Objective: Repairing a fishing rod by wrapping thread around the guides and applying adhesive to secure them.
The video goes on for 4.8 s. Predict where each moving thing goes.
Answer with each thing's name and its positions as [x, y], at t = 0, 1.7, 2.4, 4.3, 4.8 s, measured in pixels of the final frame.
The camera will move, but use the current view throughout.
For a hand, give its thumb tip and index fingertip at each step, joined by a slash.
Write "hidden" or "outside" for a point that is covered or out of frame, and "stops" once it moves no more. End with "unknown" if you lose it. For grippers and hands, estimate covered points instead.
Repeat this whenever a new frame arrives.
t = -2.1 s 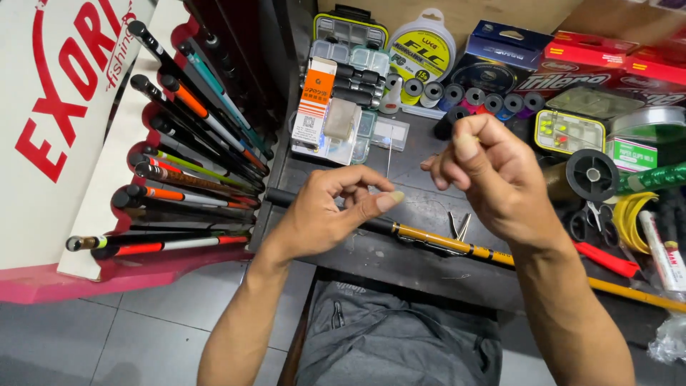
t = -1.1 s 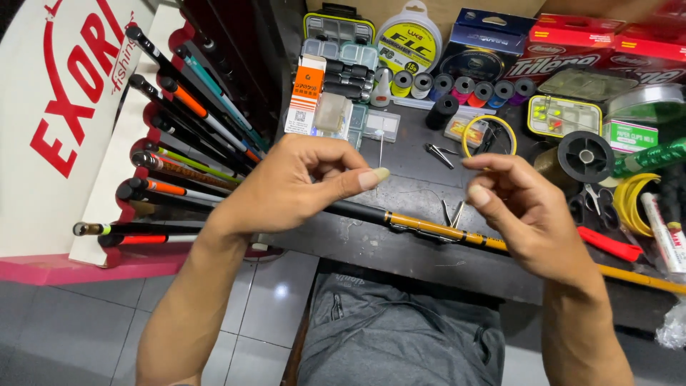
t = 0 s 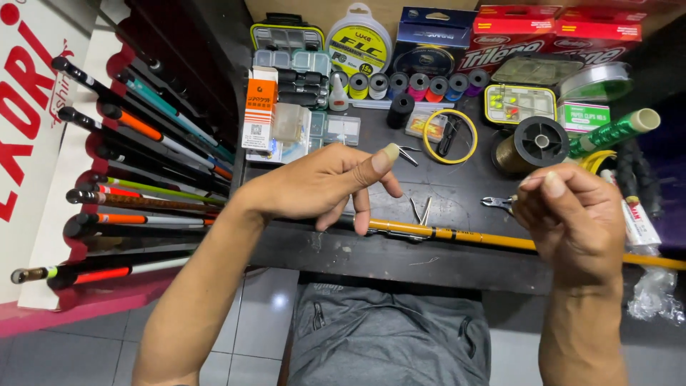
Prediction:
thin dark thread: [466, 163] hidden [502, 180] hidden hidden
left hand: [391, 155]/[396, 203] [434, 103]/[424, 131] [492, 142]/[480, 162] outside/[258, 36] [442, 129]/[433, 153]
right hand: [549, 182]/[531, 189] [680, 374]/[668, 377] [520, 228]/[474, 202] unknown

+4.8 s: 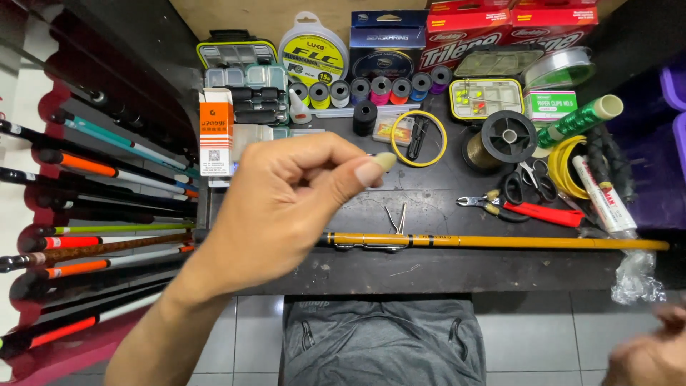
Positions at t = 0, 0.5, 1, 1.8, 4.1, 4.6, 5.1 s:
left hand: [377, 167]/[375, 190] [403, 196]/[397, 222] [338, 224]/[327, 244] [133, 212]/[120, 231] [265, 255]/[233, 275] [308, 179]/[272, 200] [350, 176]/[314, 196]
right hand: [679, 296]/[653, 293] [438, 223]/[418, 233] [652, 251]/[627, 244] [479, 270]/[473, 270] unknown

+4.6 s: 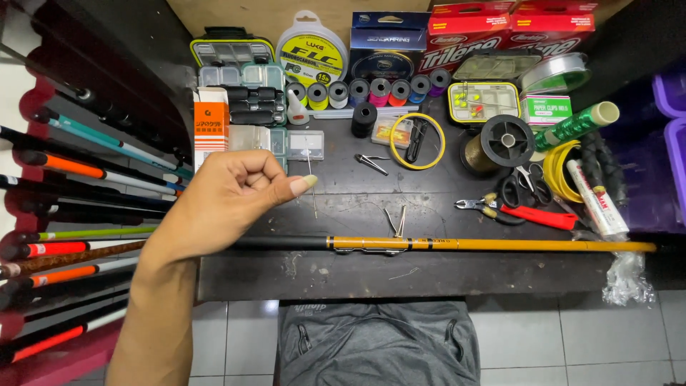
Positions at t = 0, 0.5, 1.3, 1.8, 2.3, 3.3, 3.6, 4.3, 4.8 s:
thin dark thread: hidden hidden [413, 229] hidden hidden [419, 266] [438, 246] hidden hidden
left hand: [308, 183]/[271, 204] [352, 180]/[315, 201] [410, 220]/[378, 235] [356, 201]/[322, 221] [329, 186]/[302, 207] [432, 248]/[393, 263] [405, 222]/[374, 240] [467, 258]/[447, 243] [479, 250]/[469, 242]

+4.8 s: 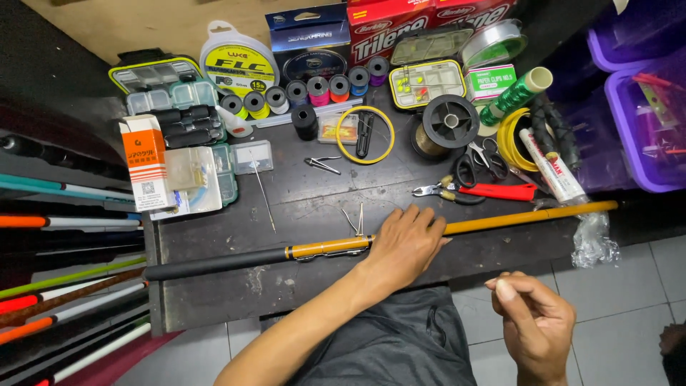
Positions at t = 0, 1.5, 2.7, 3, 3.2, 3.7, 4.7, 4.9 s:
yellow telescopic fishing rod with black handle: [392, 237] [403, 279] [281, 380] [282, 376] [287, 371] [306, 344] [296, 299] [283, 302]
left hand: [444, 237]/[432, 231] [451, 278]/[454, 258] [311, 357]/[309, 341] [314, 352]/[310, 343] [320, 348]/[315, 342] [352, 334]/[338, 291] [338, 274]/[336, 232] [323, 278]/[323, 274]
right hand: [501, 286]/[488, 289] [517, 290]/[507, 287] [404, 223]/[382, 206] [383, 220]/[366, 223] [389, 219]/[379, 227] [399, 220]/[386, 223] [396, 231]/[378, 240] [374, 244]/[359, 247]

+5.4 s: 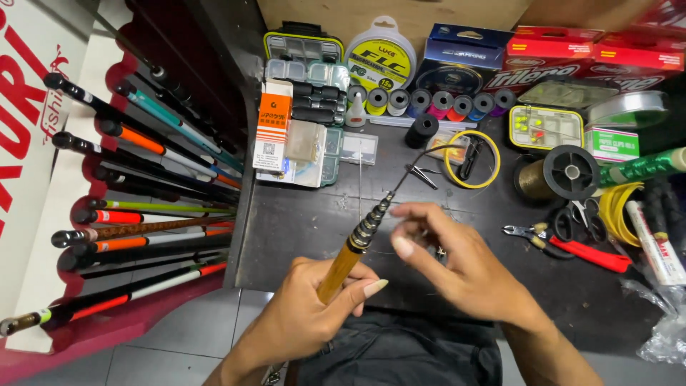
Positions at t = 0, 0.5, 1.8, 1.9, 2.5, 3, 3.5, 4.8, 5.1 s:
yellow telescopic fishing rod with black handle: [324, 297] [286, 287] [290, 284] [290, 285] [287, 290] [286, 289] [283, 289] [279, 284] [280, 284]
small white glue bottle: [356, 113] [354, 111] [429, 233] [432, 241] [418, 218] [432, 220] hidden [397, 167] [395, 165]
white conical glue cap: [357, 98] [356, 98] [427, 210] [430, 219] [400, 197] [399, 189] stops
left hand: [378, 283]/[372, 298] [334, 269]/[338, 281] [336, 265]/[339, 277] [336, 265]/[340, 275] [334, 267]/[340, 276] [335, 268]/[339, 276] [330, 267]/[335, 273] [324, 261]/[329, 269] [326, 260]/[330, 268]
right hand: [401, 246]/[392, 216] [344, 106]/[349, 99] [420, 225]/[402, 215] [427, 227]/[411, 229] [397, 214]/[417, 219] [413, 214]/[413, 204] [423, 212]/[406, 210] [386, 165]/[394, 160] [383, 163]/[398, 165]

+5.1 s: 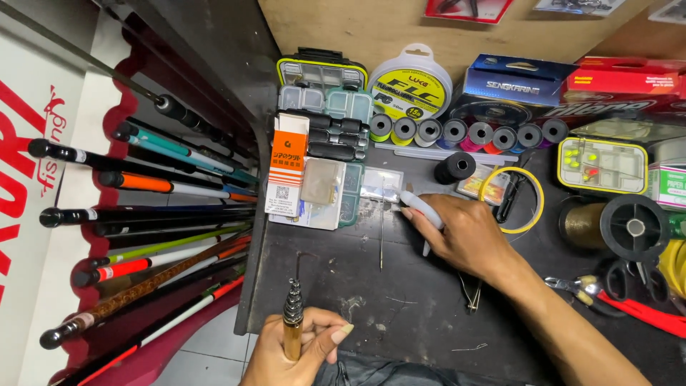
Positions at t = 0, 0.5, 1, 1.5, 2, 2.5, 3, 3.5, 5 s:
yellow telescopic fishing rod with black handle: [293, 352] [292, 351] [291, 352] [291, 351] [291, 355] [293, 357] [308, 354] [310, 360] [305, 363]
small white glue bottle: [421, 208] [417, 206] [418, 206] [421, 207] [441, 227] [415, 270] [414, 284] [413, 293] [416, 280]
left hand: [343, 326]/[347, 330] [342, 326]/[347, 331] [341, 326]/[345, 330] [341, 327]/[346, 331] [342, 328]/[346, 333] [344, 334]/[349, 339] [357, 335]/[358, 338] [358, 341]/[360, 342] [353, 344]/[356, 347]
right hand: [409, 214]/[426, 215] [407, 212]/[424, 216] [407, 211]/[423, 216] [409, 211]/[424, 218] [429, 234]/[429, 222] [412, 282]/[411, 262] [409, 294]/[409, 279] [412, 298]/[411, 281] [458, 259]/[425, 239]

